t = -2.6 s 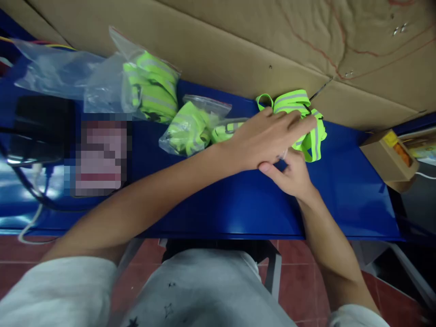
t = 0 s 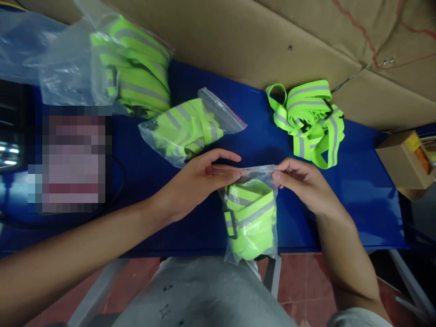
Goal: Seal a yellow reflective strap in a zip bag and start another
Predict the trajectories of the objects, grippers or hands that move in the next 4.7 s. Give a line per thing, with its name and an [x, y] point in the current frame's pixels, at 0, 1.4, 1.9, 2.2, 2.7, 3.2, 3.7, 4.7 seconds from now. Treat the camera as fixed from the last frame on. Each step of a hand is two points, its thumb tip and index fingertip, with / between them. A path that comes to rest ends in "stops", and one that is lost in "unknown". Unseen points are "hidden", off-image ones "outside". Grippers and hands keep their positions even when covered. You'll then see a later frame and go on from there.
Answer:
zip bag with yellow reflective strap: [250, 214] [254, 215] [253, 216] [254, 216] [254, 218] [254, 220] [256, 222] [257, 222]
left hand: [246, 172]/[242, 160] [249, 179]/[248, 182] [248, 180]/[248, 182] [248, 181]/[249, 183] [249, 184]/[249, 183] [251, 185]/[250, 185] stops
right hand: [272, 174]/[278, 180] [271, 171]/[275, 175] [274, 179]/[278, 179] [270, 177]/[273, 180] [266, 179]/[264, 178] [263, 182]/[267, 186] [262, 184]/[267, 188] [257, 185]/[260, 187]

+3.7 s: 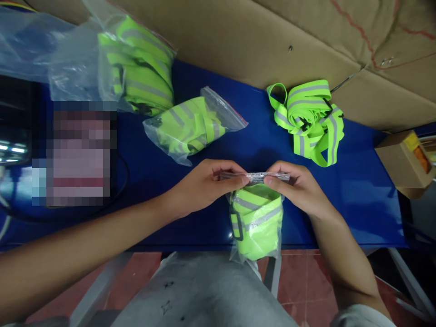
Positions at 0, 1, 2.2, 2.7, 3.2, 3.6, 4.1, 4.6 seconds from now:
zip bag with yellow reflective strap: [257, 217] [258, 218] [261, 202] [262, 204] [263, 205] [262, 206] [262, 208] [260, 217]
left hand: [253, 180]/[251, 183] [254, 179]/[251, 183] [243, 163]/[233, 175] [246, 166]/[241, 169] [249, 169]/[240, 175] [249, 170]/[248, 175] [250, 172]/[251, 175] [251, 179]/[246, 181]
right hand: [263, 181]/[268, 185] [257, 181]/[261, 184] [268, 169]/[272, 173] [269, 173]/[274, 175] [271, 175]/[274, 176] [270, 176]/[272, 177] [267, 183]/[270, 178] [264, 191]/[263, 187]

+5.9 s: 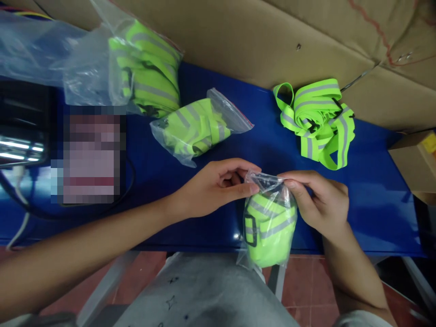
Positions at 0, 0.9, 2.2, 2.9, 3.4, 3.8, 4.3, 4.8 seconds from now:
zip bag with yellow reflective strap: [270, 221] [268, 240] [267, 241] [265, 242] [263, 240] [263, 240] [264, 242] [263, 246]
left hand: [260, 189]/[262, 176] [251, 197]/[254, 206] [262, 203]/[260, 188] [257, 200]/[256, 201] [253, 197]/[256, 198] [258, 196]/[255, 199] [253, 198]/[253, 204] [254, 199]/[252, 204]
right hand: [284, 185]/[277, 179] [284, 207]/[273, 201] [274, 197]/[269, 198] [272, 218]/[263, 203] [272, 212]/[267, 202] [268, 202]/[267, 200] [267, 204]/[267, 204] [265, 210]/[268, 211]

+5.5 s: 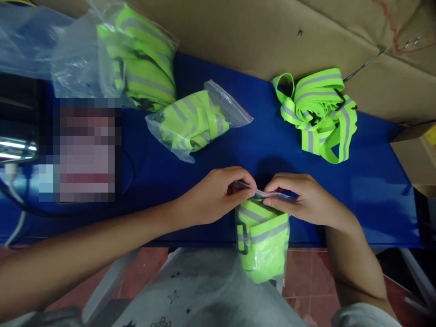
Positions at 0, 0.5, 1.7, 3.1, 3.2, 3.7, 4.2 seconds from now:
zip bag with yellow reflective strap: [263, 237] [264, 241] [258, 233] [266, 214] [267, 213] [272, 205] [275, 202]
left hand: [254, 190]/[255, 194] [252, 197]/[251, 201] [253, 193]/[254, 195] [253, 179]/[252, 180] [251, 176]/[252, 178] [249, 173]/[253, 176] [252, 173]/[257, 169]
right hand: [264, 203]/[266, 199] [264, 205]/[267, 205] [264, 194]/[264, 196] [282, 176]/[283, 177] [284, 173]/[285, 174] [290, 164]/[292, 165] [300, 162]/[301, 163]

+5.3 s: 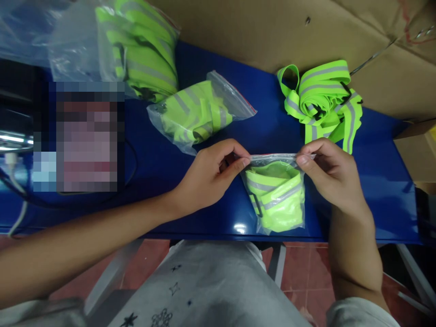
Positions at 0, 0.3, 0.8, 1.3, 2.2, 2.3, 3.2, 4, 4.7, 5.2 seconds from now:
zip bag with yellow reflective strap: [275, 193] [275, 192] [274, 203] [289, 165] [247, 72] [247, 72] [279, 87] [254, 71] stops
empty clear zip bag: [78, 48] [78, 48] [78, 48] [78, 48] [78, 48] [78, 48] [64, 35] [263, 132] [289, 127] [257, 167]
loose yellow reflective strap: [337, 124] [337, 124] [337, 124] [337, 124] [337, 124] [337, 124] [337, 124] [337, 124] [337, 124] [329, 130]
left hand: [252, 160]/[249, 163] [253, 157]/[248, 161] [259, 173]/[254, 176] [269, 217]/[277, 163] [228, 115]/[210, 73] [211, 104]/[170, 6] [54, 35]/outside [227, 117]/[245, 82] [270, 191]/[271, 189] [260, 179]/[279, 150]
right hand: [296, 158]/[301, 161] [296, 160]/[305, 164] [285, 179]/[290, 177] [358, 153]/[331, 151] [274, 173]/[262, 160] [273, 175]/[261, 163] [279, 107]/[281, 108] [304, 149]/[292, 126] [320, 150]/[336, 157] [360, 110]/[362, 97]

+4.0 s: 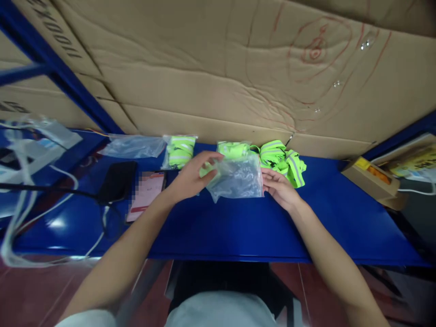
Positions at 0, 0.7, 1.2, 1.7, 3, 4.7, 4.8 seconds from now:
empty clear zip bag: [236, 177] [249, 173] [241, 200] [242, 204] [232, 197] stops
loose yellow reflective strap: [293, 168] [293, 168] [288, 173] [294, 174] [252, 238] [277, 293] [273, 295]
left hand: [217, 173]/[223, 160] [242, 206]/[242, 203] [244, 208]/[250, 186] [246, 216]/[250, 193] [247, 225]/[258, 207] [261, 278]/[275, 255] [262, 285]/[277, 261]
right hand: [257, 182]/[254, 173] [264, 181]/[274, 183] [281, 161]/[283, 156] [283, 172]/[292, 157] [246, 291]/[240, 263] unknown

